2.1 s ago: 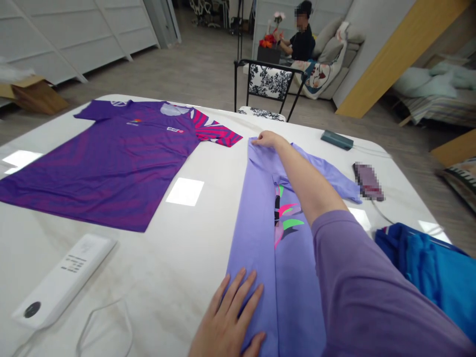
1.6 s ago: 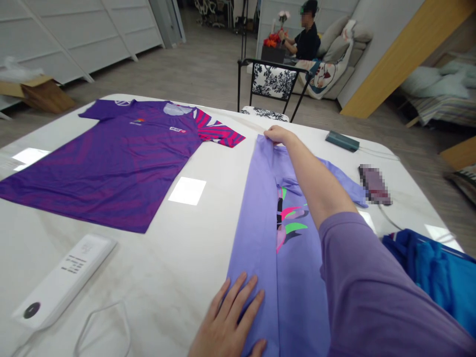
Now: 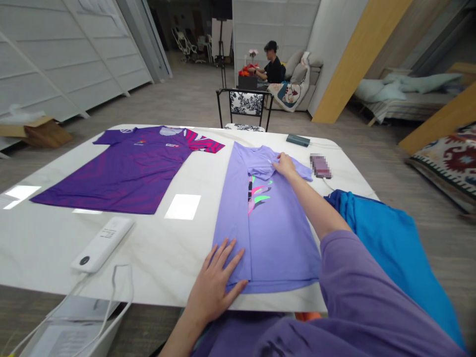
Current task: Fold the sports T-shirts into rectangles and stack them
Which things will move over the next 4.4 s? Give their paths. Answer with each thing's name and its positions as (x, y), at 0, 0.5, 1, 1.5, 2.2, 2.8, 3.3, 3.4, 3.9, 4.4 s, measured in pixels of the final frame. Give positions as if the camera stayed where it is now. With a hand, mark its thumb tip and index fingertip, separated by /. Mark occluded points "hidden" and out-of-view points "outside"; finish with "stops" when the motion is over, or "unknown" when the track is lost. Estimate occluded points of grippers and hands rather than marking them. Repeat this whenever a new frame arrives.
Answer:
lavender T-shirt: (266, 210) (267, 210) (263, 217) (257, 217) (256, 219) (239, 215) (243, 215) stops
left hand: (241, 279)/(246, 251) (234, 283)/(243, 264) (235, 300)/(243, 271) (310, 309)/(308, 291) (307, 296)/(314, 292) (232, 302)/(238, 292) (239, 263)/(241, 257) (239, 264)/(242, 254) (241, 266)/(244, 246) (242, 265)/(244, 265)
right hand: (274, 164)/(275, 160) (266, 176)/(264, 175) (244, 199)/(240, 187) (305, 171)/(313, 168) (309, 160)/(310, 157) (239, 143)/(240, 137) (266, 160)/(267, 156) (264, 161)/(265, 157) (270, 155)/(271, 153) (297, 152)/(296, 150)

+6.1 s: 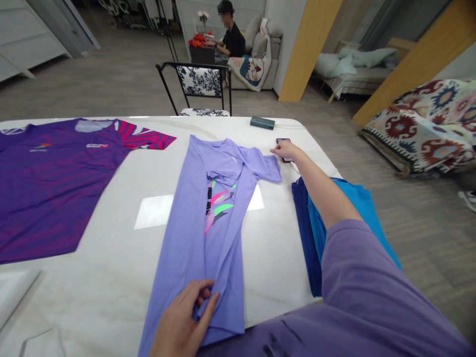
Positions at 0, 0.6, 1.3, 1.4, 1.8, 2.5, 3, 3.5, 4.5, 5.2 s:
lavender T-shirt: (210, 222) (208, 225) (203, 230) (201, 231) (197, 228) (203, 223) (201, 223) (199, 221) (202, 219) (194, 228)
left hand: (214, 296)/(214, 286) (222, 303)/(214, 285) (201, 305)/(199, 298) (197, 306)/(195, 299) (184, 308)/(182, 289) (188, 290)/(188, 277) (187, 304)/(185, 286) (190, 307)/(190, 290) (193, 303)/(194, 267) (193, 315)/(192, 279)
right hand: (270, 155)/(274, 155) (273, 147)/(275, 147) (269, 135)/(269, 127) (258, 129)/(258, 120) (182, 122)/(191, 120) (224, 141)/(225, 142) (231, 148)/(234, 145) (220, 146)/(219, 142) (208, 143)/(207, 141) (184, 179)/(194, 171)

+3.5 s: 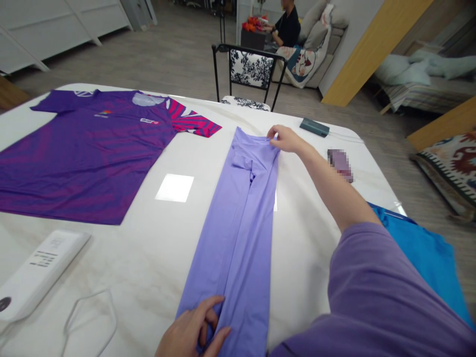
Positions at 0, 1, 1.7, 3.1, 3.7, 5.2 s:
lavender T-shirt: (238, 226) (241, 224) (239, 238) (249, 243) (249, 224) (403, 289)
left hand: (223, 324)/(222, 302) (224, 319)/(234, 283) (225, 335)/(231, 296) (214, 191)/(214, 189) (231, 187)/(221, 176) unknown
right hand: (268, 146)/(267, 141) (255, 139)/(254, 137) (236, 179)/(243, 171) (290, 203)/(286, 195) (274, 188)/(285, 181) outside

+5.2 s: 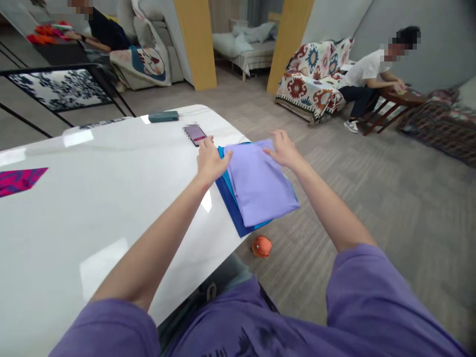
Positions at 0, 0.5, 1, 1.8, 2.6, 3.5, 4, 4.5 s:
lavender T-shirt: (259, 182) (269, 170) stops
dark purple jersey with pink-striped sleeve: (19, 181) (19, 181) (19, 181) outside (5, 269) (115, 252) (98, 245) (98, 245)
right hand: (260, 149)/(267, 134) (250, 169)/(245, 157) unknown

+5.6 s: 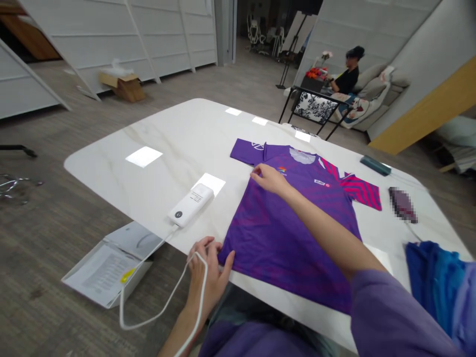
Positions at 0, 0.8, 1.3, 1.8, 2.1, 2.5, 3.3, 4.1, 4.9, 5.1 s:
dark purple jersey with pink-striped sleeve: (294, 220) (283, 207) (298, 214) (338, 224) (340, 226) (340, 226) (326, 245) (330, 243) (300, 227) (296, 229)
left hand: (228, 252)/(223, 248) (228, 257)/(227, 252) (253, 262)/(256, 262) (332, 300)/(332, 287) (305, 274)/(310, 248) (298, 286)/(306, 255) outside/(370, 336) (364, 341)/(380, 339) (291, 288)/(298, 276) (293, 294)/(307, 272)
right hand: (251, 174)/(254, 173) (227, 150)/(231, 148) (281, 126)/(273, 130) (340, 166)/(338, 168) (321, 173)/(326, 168) (324, 180)/(332, 173) (369, 203)/(378, 202) (382, 171)/(388, 161) (309, 161)/(311, 161) (326, 170)/(329, 167)

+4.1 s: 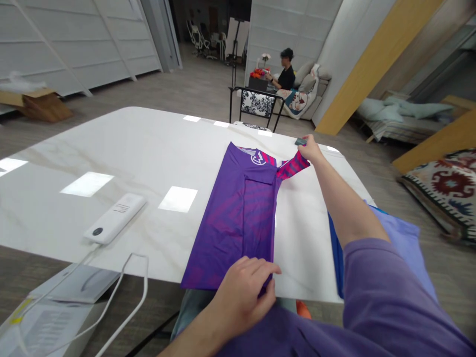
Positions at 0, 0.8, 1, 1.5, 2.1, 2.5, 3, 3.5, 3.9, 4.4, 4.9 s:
dark purple jersey with pink-striped sleeve: (239, 213) (227, 209) (229, 212) (233, 211) (235, 210) (235, 212) (235, 212) (236, 210) (235, 208) (241, 243) (247, 211)
left hand: (271, 283)/(282, 276) (220, 265)/(228, 252) (229, 270)/(239, 246) (230, 276)/(242, 243) (237, 280)/(241, 242) (237, 281)/(241, 241) (237, 290)/(242, 247) (230, 271)/(233, 262) (193, 294)/(204, 273) (190, 355)/(207, 351) (230, 176)/(227, 177)
right hand: (298, 147)/(301, 139) (246, 151)/(249, 150) (262, 156)/(266, 153) (263, 155)/(263, 156) (262, 155)/(265, 154) (267, 156)/(268, 153) (234, 167)/(234, 167) (237, 180)/(236, 176) (253, 298)/(243, 269) (283, 353)/(261, 348) (277, 185)/(274, 184)

